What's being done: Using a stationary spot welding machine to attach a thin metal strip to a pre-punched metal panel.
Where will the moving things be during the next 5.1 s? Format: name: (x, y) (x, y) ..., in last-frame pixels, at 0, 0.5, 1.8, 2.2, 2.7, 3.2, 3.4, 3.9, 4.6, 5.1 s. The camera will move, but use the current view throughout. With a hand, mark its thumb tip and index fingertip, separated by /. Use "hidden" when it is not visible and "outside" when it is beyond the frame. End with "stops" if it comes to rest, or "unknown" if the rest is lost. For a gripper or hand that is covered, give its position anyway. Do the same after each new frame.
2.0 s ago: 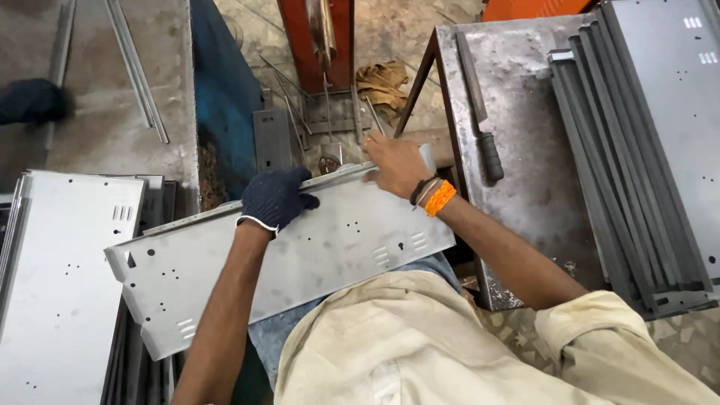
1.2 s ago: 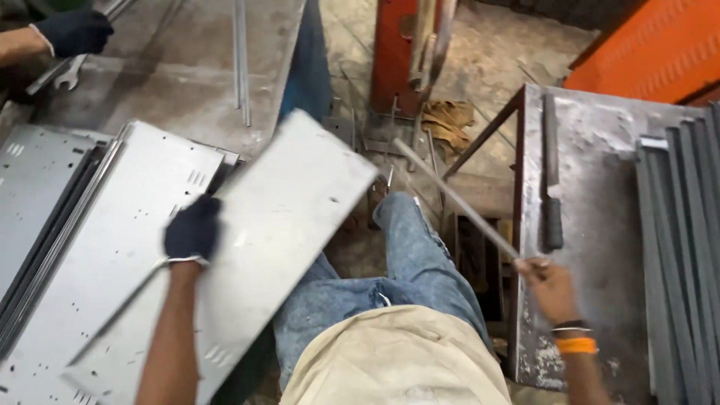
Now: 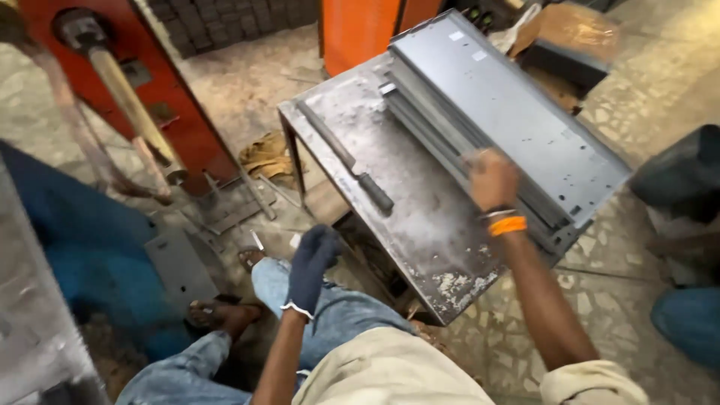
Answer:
punched grey metal panel: (512, 118) (512, 118) (258, 198) (184, 236) (159, 193) (172, 217) (177, 208) (207, 194) (214, 193) (203, 200)
long metal guide bar: (495, 180) (530, 151) (337, 103) (302, 130) (260, 116) (145, 137) (149, 138) (185, 121) stops
left hand: (329, 246)/(328, 230) (343, 243)/(346, 237) (225, 233)/(217, 206) (153, 273)/(149, 246) (95, 259)/(34, 211) (45, 208)/(47, 192) outside outside (54, 350)/(26, 345) (90, 310)/(86, 319)
right hand: (471, 164)/(467, 156) (515, 141)/(511, 136) (343, 175)/(334, 160) (340, 168)/(329, 178) (275, 104)/(271, 100) (178, 119)/(186, 106) (189, 118)/(210, 115) (203, 121)/(226, 116) (208, 118)/(225, 112) (206, 119)/(218, 109)

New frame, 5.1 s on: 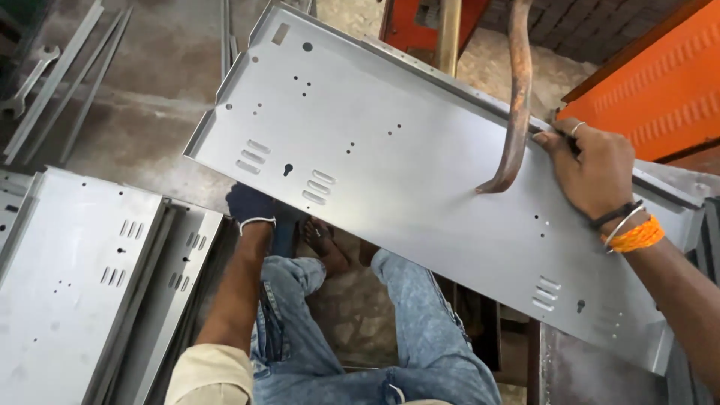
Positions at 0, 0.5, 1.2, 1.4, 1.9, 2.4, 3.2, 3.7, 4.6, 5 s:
punched grey metal panel: (444, 186) (445, 189) (445, 173) (449, 174) (450, 174) (431, 178) (444, 187) (452, 187) (452, 187) (446, 186)
long metal guide bar: (518, 116) (507, 120) (504, 110) (508, 109) (510, 107) (474, 103) (487, 115) (479, 108) (458, 108) (458, 107)
thin metal strip: hidden hidden hidden hidden (213, 153) (302, 141) (455, 121) (463, 115) (456, 116) (457, 113)
left hand: (262, 181)/(253, 182) (237, 207)/(251, 213) (232, 191)/(232, 206) (238, 175)/(232, 184) (187, 171)/(198, 173) unknown
right hand: (541, 135)/(552, 130) (525, 131)/(532, 125) (518, 116)/(527, 110) (517, 118)/(527, 111) (520, 116)/(528, 110) (495, 105)/(503, 98) (503, 118)/(504, 103) (508, 109)/(505, 100) (480, 111)/(475, 95) (479, 111)/(478, 98)

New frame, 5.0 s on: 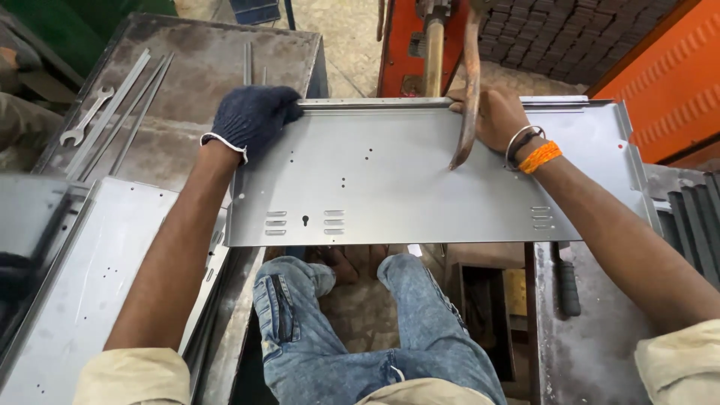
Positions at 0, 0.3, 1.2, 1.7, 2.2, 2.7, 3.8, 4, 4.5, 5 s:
punched grey metal panel: (428, 173) (424, 176) (436, 233) (492, 230) (510, 245) (577, 255) (371, 225) (347, 227) (359, 233) (302, 229)
long metal guide bar: (433, 102) (432, 104) (450, 154) (505, 153) (525, 170) (589, 172) (385, 150) (362, 147) (370, 153) (317, 145)
thin metal strip: (433, 109) (431, 112) (449, 159) (503, 159) (524, 174) (587, 178) (383, 155) (360, 152) (368, 159) (315, 150)
left hand: (296, 107)/(295, 99) (293, 109)/(289, 106) (317, 155)/(307, 140) (361, 151)/(359, 140) (390, 164)/(387, 154) (422, 128)/(426, 105) (351, 162)/(347, 135) (409, 164)/(403, 149) (406, 163)/(398, 159) (378, 157)/(353, 154)
right hand: (453, 107)/(452, 96) (479, 106)/(487, 101) (508, 162)/(520, 164) (540, 162)/(567, 165) (560, 178)/(588, 181) (604, 180)/(644, 192) (492, 161)/(500, 164) (480, 159)/(493, 167) (483, 165)/(496, 166) (479, 164)/(481, 156)

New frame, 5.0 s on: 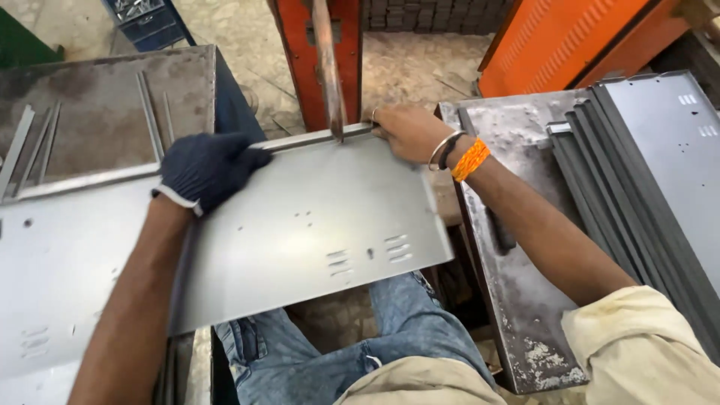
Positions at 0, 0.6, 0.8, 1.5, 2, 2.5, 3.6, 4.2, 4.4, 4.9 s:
punched grey metal panel: (214, 247) (220, 255) (226, 270) (323, 319) (325, 336) outside hidden hidden hidden hidden
punched grey metal panel: (675, 163) (675, 163) (675, 163) (675, 163) (675, 163) (675, 163) (675, 163) outside outside outside
long metal guide bar: (202, 159) (211, 167) (221, 185) (338, 245) (422, 238) (384, 264) (675, 254) (680, 248) (698, 242) (607, 240)
thin metal strip: (202, 164) (211, 172) (221, 189) (338, 249) (312, 270) outside hidden hidden hidden hidden
left hand: (270, 154)/(247, 157) (254, 166)/(232, 169) (268, 181)/(243, 189) (335, 271)/(323, 244) (311, 277)/(300, 269) outside (507, 267)/(508, 256) (539, 274)/(538, 269) (543, 277)/(539, 271) (586, 281)/(564, 251)
right hand: (378, 133)/(379, 125) (397, 130)/(379, 113) (395, 137)/(378, 122) (410, 229)/(405, 215) (460, 234)/(464, 219) (431, 290)/(434, 287) (672, 253)/(675, 236) (654, 241)/(672, 241) (664, 240)/(683, 238) (580, 233)/(578, 234)

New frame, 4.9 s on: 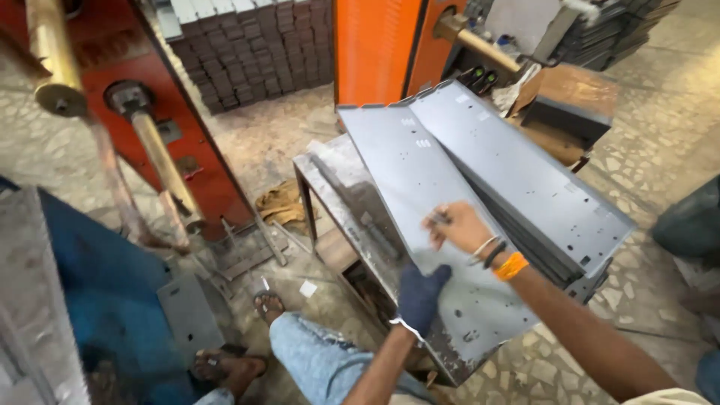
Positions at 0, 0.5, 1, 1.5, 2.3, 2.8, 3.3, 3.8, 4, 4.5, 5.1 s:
punched grey metal panel: (433, 225) (285, 243) (203, 284) (170, 263) (165, 280) (157, 284) (155, 276) (126, 290) (124, 289) (159, 276) (186, 269)
long metal guide bar: (450, 227) (350, 152) (296, 196) (220, 194) (159, 198) (165, 201) (203, 186) (219, 192) (214, 189) (202, 184) (181, 189)
thin metal strip: (27, 335) (27, 335) (27, 335) (27, 335) (27, 335) (27, 335) (27, 335) (54, 353) (84, 353) (73, 399) (23, 390)
left hand: (445, 269)/(425, 250) (294, 308)/(292, 283) (198, 365)/(195, 343) (70, 350)/(14, 294) (29, 287)/(33, 277) (45, 270)/(41, 263) outside (114, 375)/(78, 381) (108, 382)/(109, 386) outside outside
right hand: (428, 231)/(431, 231) (372, 218)/(367, 207) (336, 216)/(326, 210) (221, 196)/(228, 187) (183, 182)/(194, 178) (190, 191)/(194, 182) (221, 189)/(226, 179) (237, 196)/(240, 186) (235, 195)/(238, 185) (220, 185)/(228, 177) (192, 181)/(203, 172)

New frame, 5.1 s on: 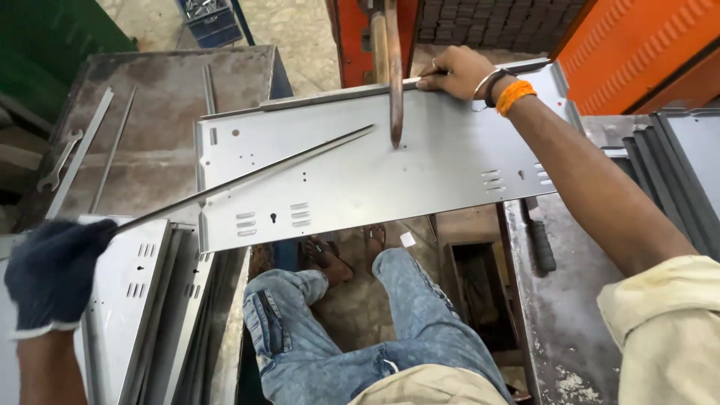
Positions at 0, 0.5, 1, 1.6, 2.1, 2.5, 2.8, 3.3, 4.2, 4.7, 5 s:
punched grey metal panel: (388, 158) (387, 163) (391, 158) (392, 158) (388, 158) (386, 167) (403, 201) (413, 206) (473, 215) (472, 214) (477, 206)
long metal guide bar: (405, 85) (400, 88) (393, 87) (389, 88) (385, 89) (388, 90) (406, 122) (419, 127) (473, 142) (472, 134) (477, 131)
thin metal strip: (242, 180) (378, 98) (388, 92) (381, 94) (383, 93) (388, 94) (409, 127) (422, 133) (476, 145) (473, 139) (478, 136)
left hand: (101, 237)/(103, 232) (294, 111)/(277, 99) (243, 115)/(248, 106) (232, 104)/(234, 69) (245, 110)/(245, 98) (250, 110)/(249, 102) (265, 149)/(261, 138) (276, 153)/(270, 142) (333, 159)/(328, 148) (332, 150)/(326, 142) (337, 142)/(331, 133)
right hand: (421, 83)/(429, 79) (418, 89)/(426, 82) (416, 85)/(418, 83) (415, 87)/(422, 89) (423, 85)/(432, 82) (436, 88)/(448, 91) (456, 121)/(470, 125) (468, 130)/(481, 129) (510, 145)/(534, 144) (509, 135)/(538, 136) (513, 133)/(551, 138)

